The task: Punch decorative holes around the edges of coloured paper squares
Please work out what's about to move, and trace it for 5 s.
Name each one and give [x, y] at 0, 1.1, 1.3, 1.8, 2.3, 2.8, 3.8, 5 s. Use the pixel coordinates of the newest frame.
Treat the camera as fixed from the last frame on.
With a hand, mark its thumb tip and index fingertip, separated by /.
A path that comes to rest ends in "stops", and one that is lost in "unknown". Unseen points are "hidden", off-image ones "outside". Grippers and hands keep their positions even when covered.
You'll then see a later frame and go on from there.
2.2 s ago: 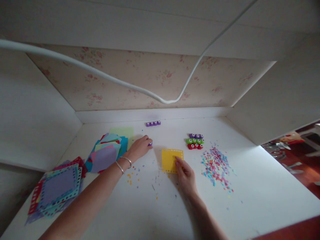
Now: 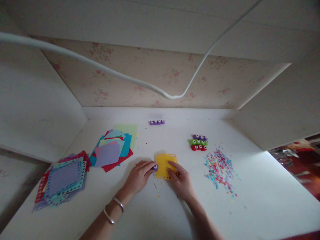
purple craft punch: [155, 167] [155, 168] [155, 168] [156, 168] [155, 167] [156, 167] [156, 177] [191, 137]
left hand: [154, 170]/[158, 164] [154, 170]/[159, 166] [154, 170]/[158, 166] [155, 167]/[156, 161] [156, 166]/[157, 170] [157, 166]/[154, 170] [153, 179]/[158, 169] [148, 175]/[151, 174]
right hand: [169, 168]/[167, 163] [167, 171]/[164, 165] [167, 171]/[164, 165] [167, 171]/[164, 165] [167, 171]/[165, 165] [168, 171]/[164, 165] [158, 179]/[152, 175] [167, 125]/[166, 120]

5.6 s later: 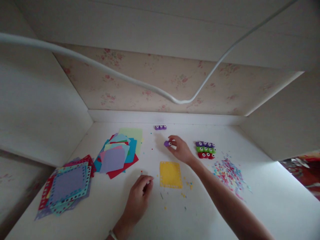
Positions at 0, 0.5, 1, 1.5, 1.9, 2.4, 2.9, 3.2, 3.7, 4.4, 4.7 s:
yellow paper square: [170, 175] [169, 175] [174, 192] [174, 186] [173, 189] [174, 188] [174, 188] [173, 189] [170, 184] stops
purple craft punch: [167, 143] [156, 175] [157, 175] [158, 175] [159, 179] [159, 180] [159, 181] [160, 182] stops
left hand: [152, 182]/[155, 181] [154, 181]/[156, 169] [155, 178]/[156, 171] [156, 179]/[157, 172] [156, 181]/[159, 174] [157, 182]/[161, 176] [158, 183]/[162, 176] [160, 185]/[163, 179] stops
right hand: [169, 145]/[167, 138] [170, 172]/[172, 158] [173, 178]/[175, 166] [178, 176]/[176, 174] [171, 171]/[170, 167] [168, 171]/[168, 166] [166, 171]/[166, 167] [166, 171]/[165, 168] [175, 190]/[169, 182] stops

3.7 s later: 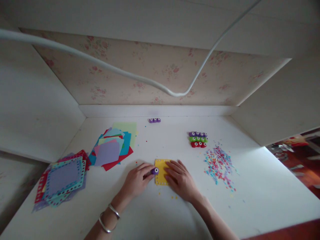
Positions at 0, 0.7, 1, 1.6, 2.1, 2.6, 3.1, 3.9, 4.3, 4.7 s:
purple craft punch: [155, 171] [156, 171] [156, 172] [156, 171] [157, 171] [156, 170] [146, 171] [167, 164] [205, 128] [203, 131]
left hand: [153, 174]/[157, 168] [153, 174]/[157, 168] [153, 174]/[157, 168] [157, 167]/[158, 168] [156, 168]/[155, 171] [156, 168]/[155, 170] [145, 168]/[147, 172] [152, 175]/[152, 166] [150, 174]/[153, 172] [149, 174]/[153, 171]
right hand: [168, 177]/[163, 170] [167, 176]/[163, 170] [167, 176]/[163, 170] [167, 176]/[163, 170] [167, 176]/[163, 170] [167, 176]/[163, 170] [167, 176]/[163, 170] [170, 164]/[166, 160] [205, 126]/[207, 127] [205, 126]/[206, 126]

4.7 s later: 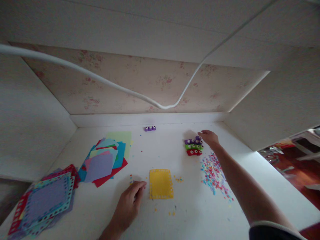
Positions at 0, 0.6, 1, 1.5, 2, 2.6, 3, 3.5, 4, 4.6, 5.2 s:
purple craft punch: [154, 128] [153, 128] [152, 143] [144, 178] [147, 180] [148, 181] [148, 182] [149, 183] [150, 183] [150, 183] hidden
left hand: [144, 189]/[148, 185] [142, 187]/[145, 186] [139, 184]/[143, 182] [143, 184]/[144, 172] [145, 183]/[147, 176] [145, 183]/[148, 176] [146, 184]/[149, 176] [148, 185]/[151, 177] stops
right hand: [200, 134]/[201, 133] [152, 130]/[153, 127] [154, 145]/[152, 141] [159, 187]/[161, 167] [167, 184]/[169, 167] [165, 183]/[167, 168] [164, 184]/[166, 168] [163, 188]/[160, 173] [162, 190]/[159, 179] stops

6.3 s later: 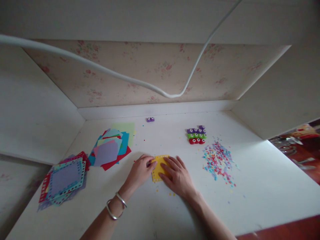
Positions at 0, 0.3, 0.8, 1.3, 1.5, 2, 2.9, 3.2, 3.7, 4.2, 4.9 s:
yellow paper square: [161, 168] [161, 168] [161, 168] [161, 168] [161, 168] [160, 166] [161, 166] [161, 166] [161, 166] [165, 161] [172, 160]
purple craft punch: [152, 164] [152, 165] [151, 164] [147, 166] [147, 165] [144, 169] [200, 125] [197, 127] stops
purple craft punch: [153, 119] [153, 119] [153, 119] [153, 119] [153, 119] [153, 119] [153, 119] [153, 119] [153, 119] [152, 118] [152, 150]
left hand: [156, 162]/[156, 159] [156, 162]/[157, 164] [157, 163]/[157, 164] [148, 161]/[147, 160] [145, 167]/[144, 160] [142, 172]/[143, 165] [153, 185]/[159, 180] [152, 184]/[158, 180] [151, 160]/[155, 160] [154, 123]/[156, 119] [150, 152]/[152, 150]
right hand: [162, 174]/[160, 165] [162, 174]/[161, 165] [162, 174]/[160, 165] [163, 174]/[161, 165] [163, 174]/[161, 165] [164, 172]/[160, 162] [200, 122]/[200, 123] [198, 125]/[199, 126] [174, 154]/[173, 146] [169, 164]/[168, 156] [176, 163]/[175, 158]

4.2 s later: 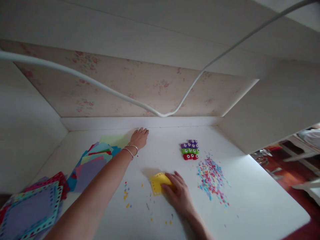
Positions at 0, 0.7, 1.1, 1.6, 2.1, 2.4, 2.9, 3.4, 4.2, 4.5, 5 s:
yellow paper square: [161, 183] [169, 181] [160, 186] [162, 188] [160, 192] [158, 194] stops
purple craft punch: [146, 131] [146, 167] [145, 182] [146, 184] [147, 185] [147, 186] [146, 186] [146, 186] [147, 184] [146, 184] [132, 189]
left hand: [149, 137]/[151, 133] [144, 170]/[147, 168] [142, 186]/[145, 181] [145, 189]/[147, 184] [145, 189]/[149, 185] [145, 190]/[150, 183] [144, 190]/[149, 183] [145, 189]/[148, 183] [150, 181]/[147, 187] [149, 180]/[147, 187] [132, 193]/[136, 185]
right hand: [165, 185]/[164, 175] [172, 184]/[171, 177] [163, 186]/[162, 178] [165, 189]/[164, 181] [163, 194]/[161, 185] [161, 199]/[159, 187] [161, 196]/[157, 188] stops

